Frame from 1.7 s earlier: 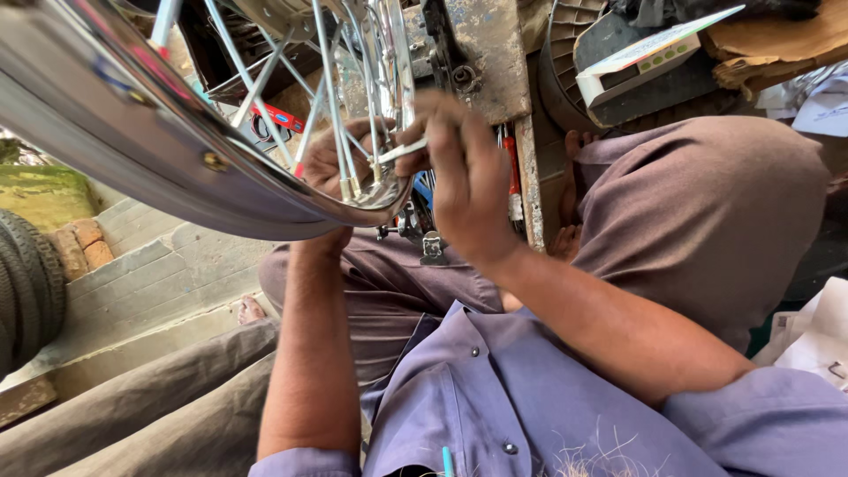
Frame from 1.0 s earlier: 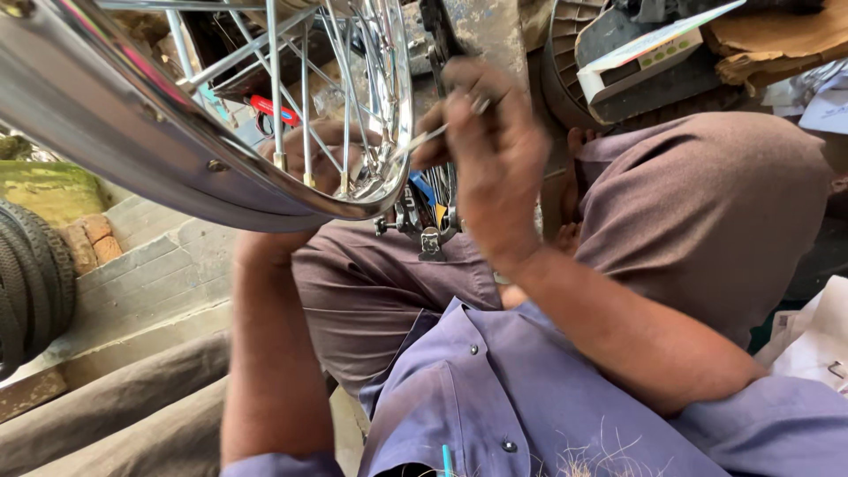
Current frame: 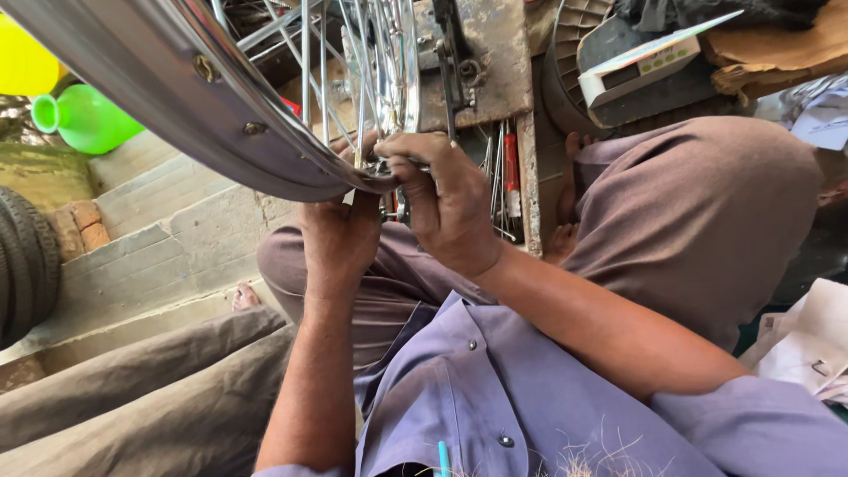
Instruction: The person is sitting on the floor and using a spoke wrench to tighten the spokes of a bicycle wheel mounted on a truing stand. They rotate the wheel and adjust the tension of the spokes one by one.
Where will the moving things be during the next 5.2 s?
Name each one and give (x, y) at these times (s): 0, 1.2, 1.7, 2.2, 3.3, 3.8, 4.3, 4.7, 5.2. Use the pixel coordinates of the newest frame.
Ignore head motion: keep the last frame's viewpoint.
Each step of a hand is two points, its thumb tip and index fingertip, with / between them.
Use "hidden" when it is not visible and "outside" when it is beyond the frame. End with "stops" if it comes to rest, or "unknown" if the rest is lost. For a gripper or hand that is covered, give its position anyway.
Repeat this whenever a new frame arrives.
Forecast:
chrome spoked wheel: (252, 90) (273, 102) (277, 90) (290, 78) (258, 94) (247, 91) (256, 97) (253, 98) (259, 108)
small silver spoke wrench: (401, 159) (433, 140) (420, 141) (406, 110) (427, 140) (404, 115) (424, 138) (449, 112) (435, 121)
left hand: (378, 170)/(369, 140) (384, 164)/(382, 139) (389, 164)/(384, 149) (383, 172)/(386, 168) (380, 179)/(374, 148) (367, 188)/(368, 156) (375, 182)/(372, 156) (374, 181)/(377, 153) (377, 189)/(377, 160)
right hand: (397, 158)/(396, 142) (433, 149)/(434, 136) (418, 148)/(406, 131) (408, 82)/(399, 72) (449, 132)/(451, 121) (412, 71)/(391, 67) (435, 111)/(427, 112) (478, 99)/(469, 97) (467, 126)/(461, 122)

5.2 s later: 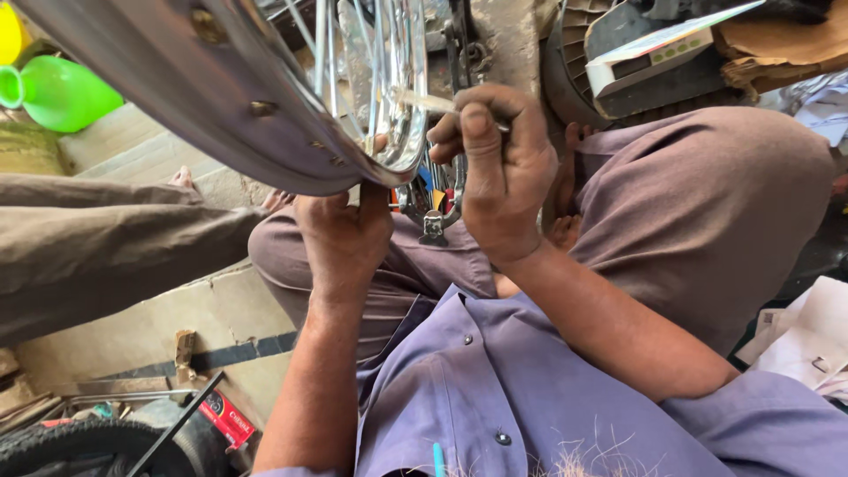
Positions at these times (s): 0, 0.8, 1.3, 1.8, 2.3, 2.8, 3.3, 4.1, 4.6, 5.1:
small silver spoke wrench: (444, 107) (400, 104) (437, 123) (437, 124) (455, 110) (413, 106) (449, 92) (409, 100) (424, 135) (409, 103)
left hand: (377, 178)/(377, 147) (368, 175)/(374, 148) (388, 152)/(384, 130) (386, 157)/(383, 129) (388, 162)/(381, 135) (372, 172)/(376, 159) (380, 162)/(376, 133) (369, 178)/(370, 146) (385, 160)/(379, 132) (368, 169)/(367, 144)
right hand: (478, 114)/(470, 109) (405, 45)/(379, 47) (452, 112)/(450, 79) (447, 96)/(435, 91) (483, 95)/(481, 82) (421, 56)/(401, 51) (470, 58)/(463, 42) (424, 57)/(407, 47) (439, 131)/(436, 130) (430, 64)/(413, 57)

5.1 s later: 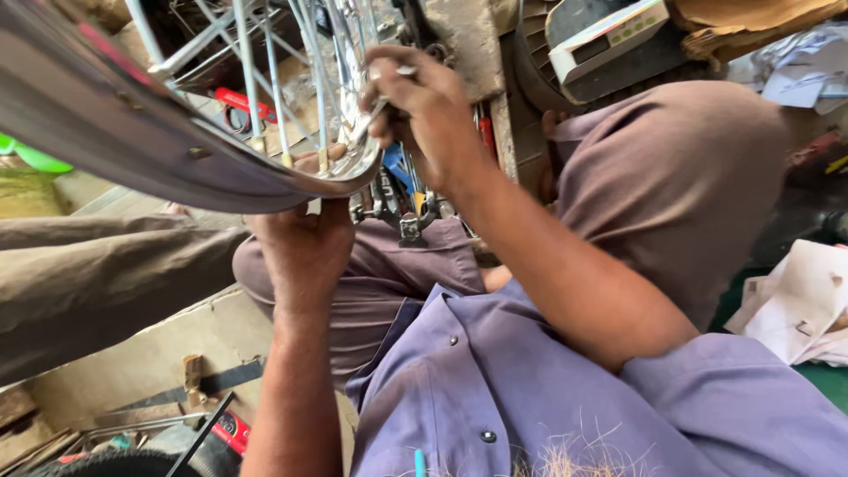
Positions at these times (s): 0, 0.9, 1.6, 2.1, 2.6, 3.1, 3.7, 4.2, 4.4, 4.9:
chrome spoked wheel: (212, 99) (214, 111) (202, 100) (207, 97) (200, 96) (194, 96) (197, 93) (194, 91) (193, 97) (206, 115)
small silver spoke wrench: (378, 110) (394, 113) (387, 145) (391, 120) (419, 69) (391, 126) (357, 108) (399, 121) (390, 136) (397, 135)
left hand: (343, 180)/(338, 155) (349, 178)/(345, 153) (344, 179)/(331, 150) (370, 147)/(353, 116) (339, 185)/(337, 166) (342, 176)/(335, 148) (342, 184)/(332, 158) (345, 167)/(337, 144) (345, 160)/(337, 139) (359, 169)/(345, 144)
right hand: (392, 70)/(376, 65) (413, 72)/(397, 66) (401, 133)/(391, 126) (406, 102)/(395, 102) (443, 35)/(424, 33) (415, 106)/(398, 96) (350, 61)/(325, 55) (411, 99)/(400, 91) (391, 129)/(381, 119) (406, 114)/(395, 109)

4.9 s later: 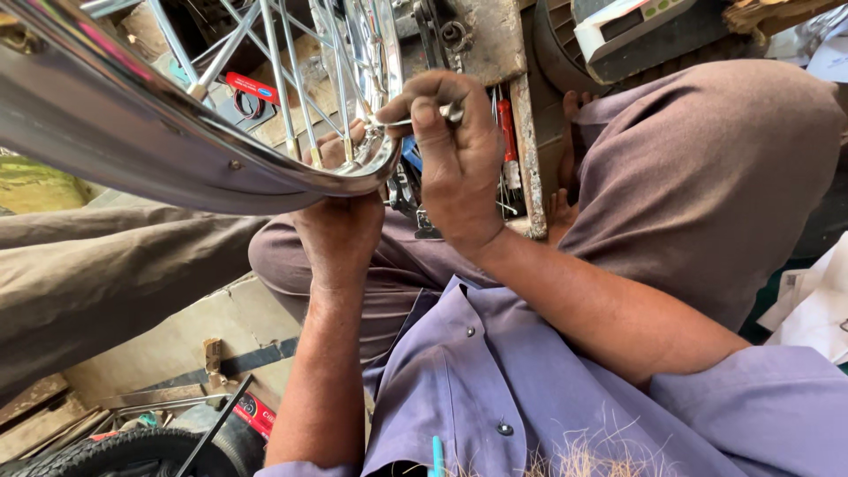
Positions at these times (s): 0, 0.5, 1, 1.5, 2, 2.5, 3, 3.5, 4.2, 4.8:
chrome spoked wheel: (215, 102) (197, 82) (194, 75) (192, 82) (199, 88) (209, 91) (232, 106) (231, 108) (233, 111) (229, 105)
small silver spoke wrench: (411, 121) (447, 44) (419, 78) (390, 91) (404, 69) (424, 64) (403, 88) (371, 113) (381, 110) (395, 94)
left hand: (371, 156)/(357, 130) (314, 131)/(317, 112) (340, 109)/(363, 107) (327, 124)/(330, 108) (369, 157)/(351, 119) (374, 156)/(356, 118) (375, 159)/(358, 124) (376, 156)/(357, 117) (378, 154)/(357, 125) (379, 152)/(362, 123)
right hand: (421, 98)/(409, 93) (467, 14)/(452, 5) (424, 45)/(418, 28) (380, 89)/(381, 74) (417, 53)/(410, 59) (437, 31)/(427, 19) (424, 34)/(405, 39) (375, 99)/(375, 95) (360, 109)/(367, 103) (414, 47)/(400, 50)

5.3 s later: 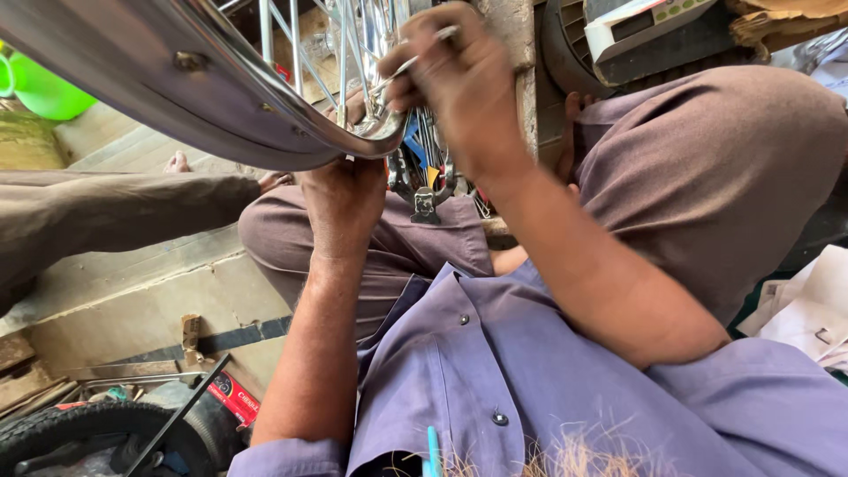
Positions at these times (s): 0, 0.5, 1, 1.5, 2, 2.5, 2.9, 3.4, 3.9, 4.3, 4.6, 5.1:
chrome spoked wheel: (232, 77) (235, 73) (230, 71) (226, 60) (231, 69) (236, 71) (231, 60) (232, 72) (221, 60) (212, 57) (214, 54) (215, 48)
small silver spoke wrench: (408, 62) (390, 87) (395, 80) (428, 51) (403, 61) (410, 64) (401, 72) (413, 63) (445, 45) (390, 76) (398, 58) (463, 23)
left hand: (376, 129)/(359, 97) (382, 136)/(361, 102) (374, 135)/(360, 113) (376, 128)/(358, 96) (379, 128)/(360, 95) (380, 125)/(364, 90) (388, 125)/(368, 94) (381, 129)/(363, 96) (336, 107)/(331, 87) (364, 101)/(365, 65) (356, 71)/(371, 57) (368, 88)/(362, 62)
right hand: (414, 34)/(404, 37) (361, 85)/(374, 79) (356, 96)/(364, 89) (460, 4)/(446, 7) (405, 32)/(398, 25) (436, 19)/(407, 25) (407, 54)/(407, 43) (443, 17)/(424, 21) outside (379, 66)/(381, 50) (389, 46)/(388, 23) outside

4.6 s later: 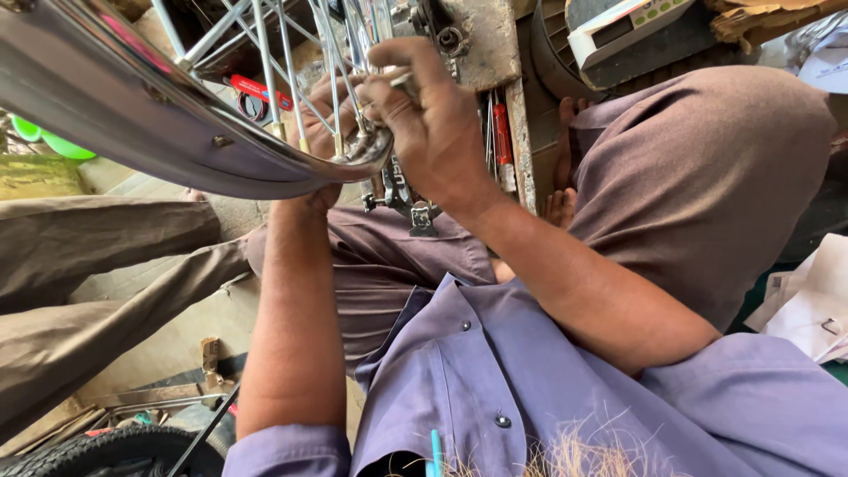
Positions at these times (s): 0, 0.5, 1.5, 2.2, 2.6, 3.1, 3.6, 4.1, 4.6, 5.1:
chrome spoked wheel: (219, 93) (220, 88) (264, 14) (227, 48) (231, 55) (244, 64) (271, 69) (286, 49) outside outside
small silver spoke wrench: (391, 85) (449, 49) (436, 75) (415, 92) (422, 80) (408, 95) (418, 91) (419, 81) (428, 79) (421, 82)
left hand: (353, 97)/(366, 81) (365, 113)/(358, 87) (384, 104)/(377, 87) (370, 144)/(362, 112) (391, 152)/(372, 114) (382, 146)/(376, 111) (375, 140)/(370, 111) (383, 136)/(385, 123) (391, 131)/(387, 125) (384, 138)/(383, 128)
right hand: (381, 75)/(379, 53) (480, 17)/(467, 7) (453, 41)/(445, 34) (424, 70)/(418, 61) (448, 45)/(437, 42) (433, 57)/(414, 57) (439, 54)/(431, 57) (427, 57)/(427, 62) stops

